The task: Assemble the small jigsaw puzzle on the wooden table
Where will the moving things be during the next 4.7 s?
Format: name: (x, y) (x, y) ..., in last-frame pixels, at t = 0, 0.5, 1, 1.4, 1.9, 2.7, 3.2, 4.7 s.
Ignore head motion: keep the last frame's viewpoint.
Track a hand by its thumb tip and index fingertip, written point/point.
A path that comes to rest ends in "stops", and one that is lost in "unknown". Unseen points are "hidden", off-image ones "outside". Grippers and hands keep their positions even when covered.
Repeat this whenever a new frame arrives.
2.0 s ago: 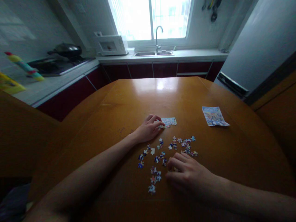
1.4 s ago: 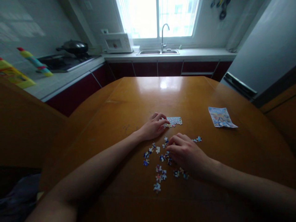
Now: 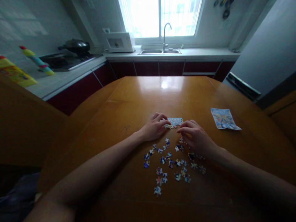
left hand: (164, 127)/(171, 126) (169, 129)/(170, 129) (168, 131)/(171, 131) (168, 138)/(171, 139) (169, 133)/(172, 134) (168, 130)/(171, 131) stops
right hand: (182, 133)/(176, 135) (196, 127)/(191, 127) (196, 131)/(192, 133) (197, 131)/(193, 134) (191, 137)/(189, 141) (192, 132)/(191, 134) (191, 134)/(190, 136) (185, 139)/(184, 140)

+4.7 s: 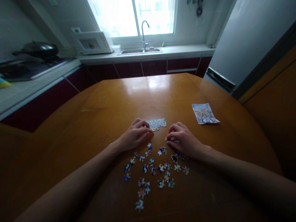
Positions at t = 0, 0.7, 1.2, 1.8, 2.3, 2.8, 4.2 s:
right hand: (168, 142)/(167, 143) (182, 123)/(178, 122) (186, 131)/(182, 134) (185, 136)/(184, 139) (175, 139)/(175, 142) (180, 140)/(177, 143) (192, 157)/(191, 159)

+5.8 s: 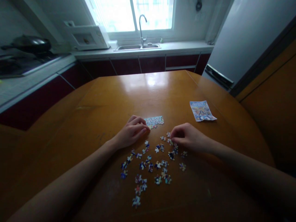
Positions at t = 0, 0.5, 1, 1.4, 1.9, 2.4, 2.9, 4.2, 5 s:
cream jigsaw piece: (170, 140) (172, 132) (175, 126) (175, 128) (175, 128) (159, 126) (157, 126) stops
left hand: (146, 130)/(150, 131) (146, 130)/(149, 131) (146, 130)/(149, 131) (146, 130)/(149, 131) (146, 130)/(149, 131) (148, 132)/(155, 127) (148, 132)/(155, 128) (149, 132)/(155, 127) (148, 131)/(155, 125)
right hand: (173, 141)/(172, 142) (174, 134)/(173, 135) (178, 125)/(176, 126) (178, 127)/(176, 128) (178, 130)/(177, 130) (163, 126)/(162, 126) (162, 126)/(160, 127) (159, 125)/(158, 128) (163, 123)/(158, 126)

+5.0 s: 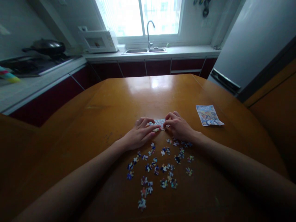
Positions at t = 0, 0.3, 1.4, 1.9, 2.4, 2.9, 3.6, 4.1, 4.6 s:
pastel multicolored jigsaw piece: (170, 166) (170, 166) (170, 166) (170, 166) (170, 166) (170, 166) (170, 166) (170, 167) (171, 158)
right hand: (169, 126)/(164, 129) (174, 120)/(170, 124) (171, 121)/(167, 126) (171, 122)/(166, 126) (170, 125)/(165, 129) (173, 118)/(168, 121) (181, 155)/(180, 156) (172, 163)/(171, 166) (174, 158)/(172, 161)

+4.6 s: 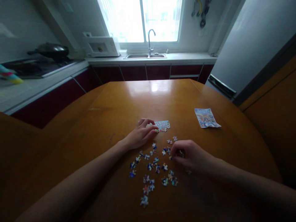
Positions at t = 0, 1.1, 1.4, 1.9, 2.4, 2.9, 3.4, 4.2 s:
pastel multicolored jigsaw piece: (171, 157) (169, 129) stops
left hand: (155, 131)/(159, 130) (155, 131)/(159, 130) (155, 131)/(159, 130) (155, 131)/(159, 130) (154, 131)/(159, 130) (154, 131)/(159, 129) (151, 125)/(154, 125) (149, 127)/(153, 127)
right hand: (174, 157)/(173, 159) (171, 129)/(169, 128) (170, 130)/(169, 129) (171, 129)/(169, 128) (172, 128)/(168, 131) (172, 127)/(170, 131) (171, 128)/(168, 131) (171, 127)/(168, 130)

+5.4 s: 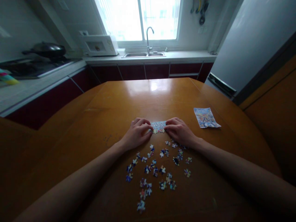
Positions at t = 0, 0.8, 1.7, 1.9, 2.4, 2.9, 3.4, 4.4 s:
blue and white jigsaw piece: (162, 185) (162, 185) (162, 185) (162, 185) (162, 185) (162, 185) (164, 186) (161, 149)
left hand: (151, 132)/(153, 131) (145, 129)/(150, 131) (141, 129)/(149, 126) (141, 129)/(149, 128) (143, 129)/(150, 130) (143, 129)/(150, 129) (144, 128)/(150, 129) (150, 131)/(152, 129)
right hand: (167, 130)/(164, 131) (169, 128)/(165, 128) (171, 126)/(167, 127) (171, 126)/(168, 128) (171, 126)/(168, 127) (168, 136)/(164, 136) (164, 189)/(164, 188) (164, 148)/(161, 149)

